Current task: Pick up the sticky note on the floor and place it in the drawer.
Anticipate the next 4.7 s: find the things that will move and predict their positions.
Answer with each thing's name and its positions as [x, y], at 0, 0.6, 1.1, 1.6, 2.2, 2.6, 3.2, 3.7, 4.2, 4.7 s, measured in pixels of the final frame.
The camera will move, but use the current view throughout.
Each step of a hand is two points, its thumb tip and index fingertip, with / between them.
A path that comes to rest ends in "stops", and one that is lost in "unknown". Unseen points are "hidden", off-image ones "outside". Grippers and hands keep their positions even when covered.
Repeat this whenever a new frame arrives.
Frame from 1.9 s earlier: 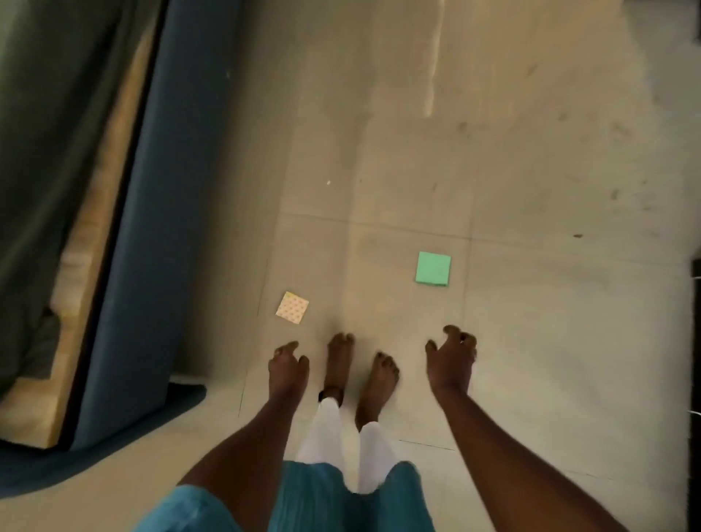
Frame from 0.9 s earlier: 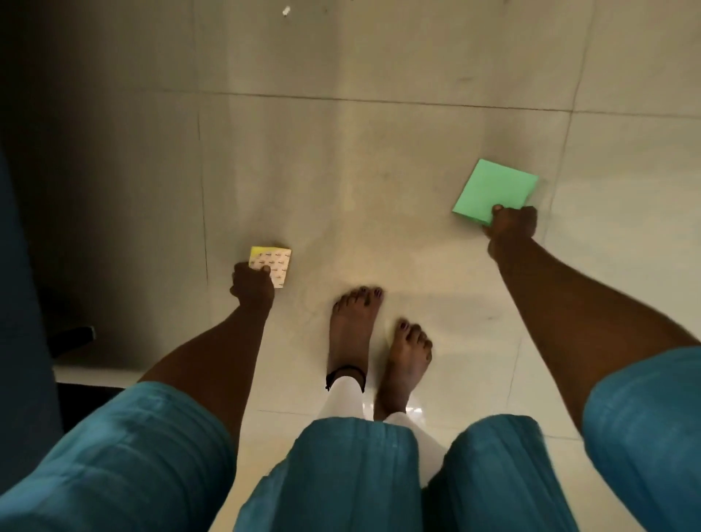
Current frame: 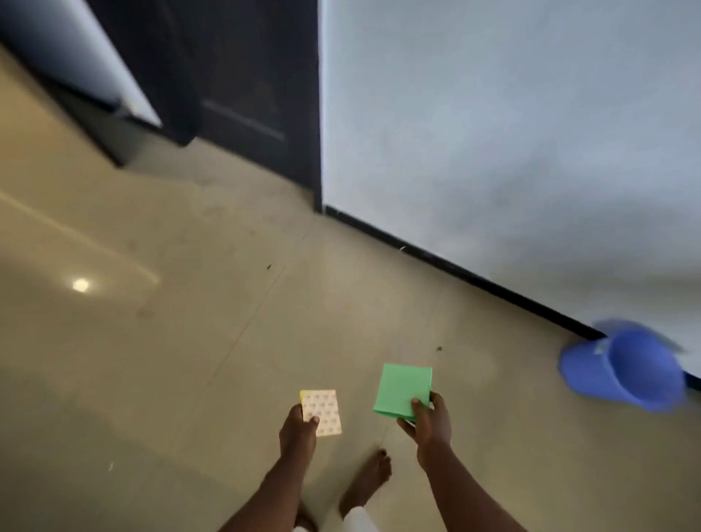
small yellow sticky note pad with patterned back: [321, 411] [608, 321] outside outside outside outside stops
thick green sticky note pad: [403, 392] outside outside outside outside outside stops
left hand: [314, 422]/[308, 414] [582, 330]/[573, 320] outside outside outside outside outside outside outside outside
right hand: [414, 405]/[417, 395] outside outside outside outside outside outside outside outside outside

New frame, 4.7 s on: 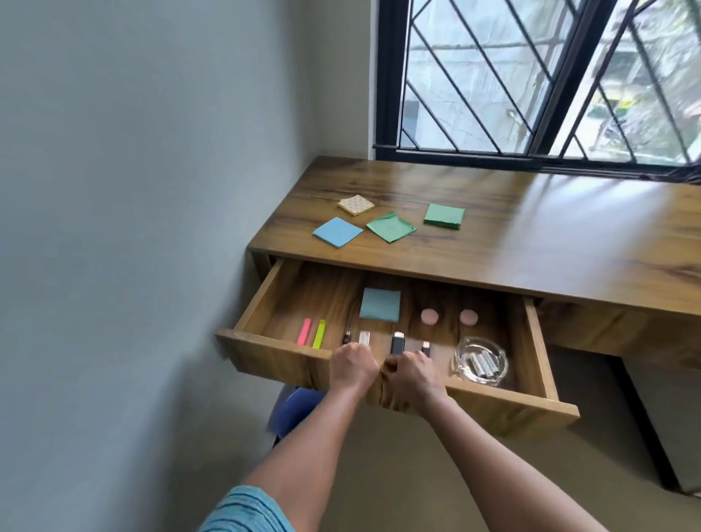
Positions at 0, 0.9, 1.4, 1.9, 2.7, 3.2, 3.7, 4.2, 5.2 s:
blue sticky note pad: [337, 231] [337, 231] [337, 231] [337, 231] [342, 233] [364, 257] [422, 333] stops
thin green sticky note pad with curled corner: [391, 227] [391, 227] [391, 227] [391, 227] [389, 238] [425, 268] [479, 332] [478, 340] [478, 340]
wooden desk drawer: [383, 386] [368, 523] [365, 523] hidden hidden hidden hidden hidden hidden
left hand: [362, 349]/[367, 359] [339, 467]/[337, 480] [323, 465]/[326, 489] [321, 278]/[322, 289] [340, 239]/[320, 227] [355, 262]/[345, 257] [412, 337]/[401, 319] [423, 338]/[409, 317] [365, 219]/[346, 201]
right hand: [390, 366]/[389, 380] [372, 517]/[366, 477] [371, 521]/[365, 487] [384, 286]/[383, 287] [381, 251]/[416, 237] [446, 275]/[446, 269] [496, 341]/[502, 341] [478, 347]/[487, 327] [445, 227]/[455, 228]

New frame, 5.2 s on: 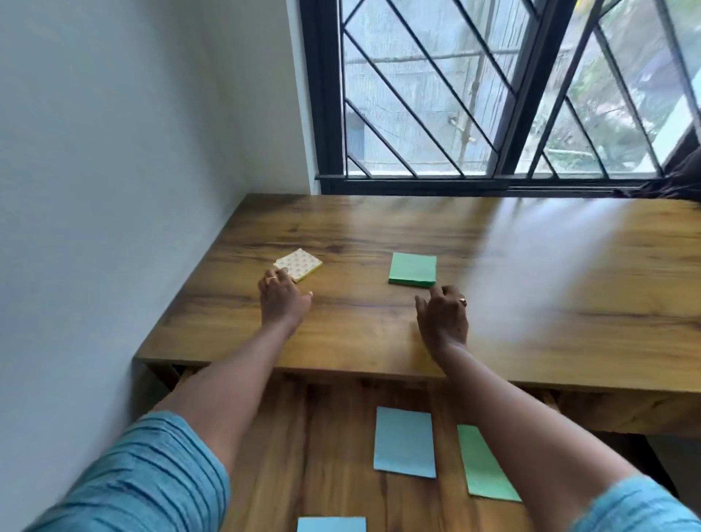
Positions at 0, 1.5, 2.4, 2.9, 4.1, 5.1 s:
small yellow sticky note pad with patterned back: [298, 264] [242, 442] [216, 511] [221, 515] outside outside
thick green sticky note pad: [413, 269] [325, 414] [309, 452] [310, 452] outside hidden
wooden desk drawer: hidden hidden hidden hidden outside [369, 527]
left hand: [309, 290]/[281, 266] [275, 455]/[212, 445] [206, 514]/[218, 513] [217, 513]/[197, 500] outside [240, 468]/[230, 477]
right hand: [421, 295]/[433, 292] [344, 422]/[356, 399] [327, 462]/[340, 421] [325, 473]/[330, 448] outside [487, 528]/outside

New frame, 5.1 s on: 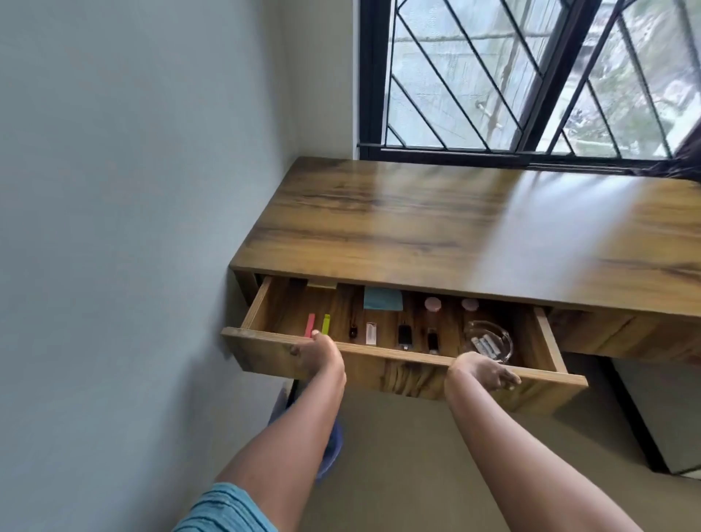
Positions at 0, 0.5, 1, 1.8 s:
wooden desk drawer: [403, 374] [400, 323] [400, 308] [408, 305]
left hand: [315, 333]/[304, 344] [335, 269]/[321, 299] [350, 270]/[339, 289] [441, 287]/[414, 280]
right hand: [485, 376]/[525, 385] [473, 281]/[483, 318] [458, 278]/[476, 306] [507, 298]/[501, 303]

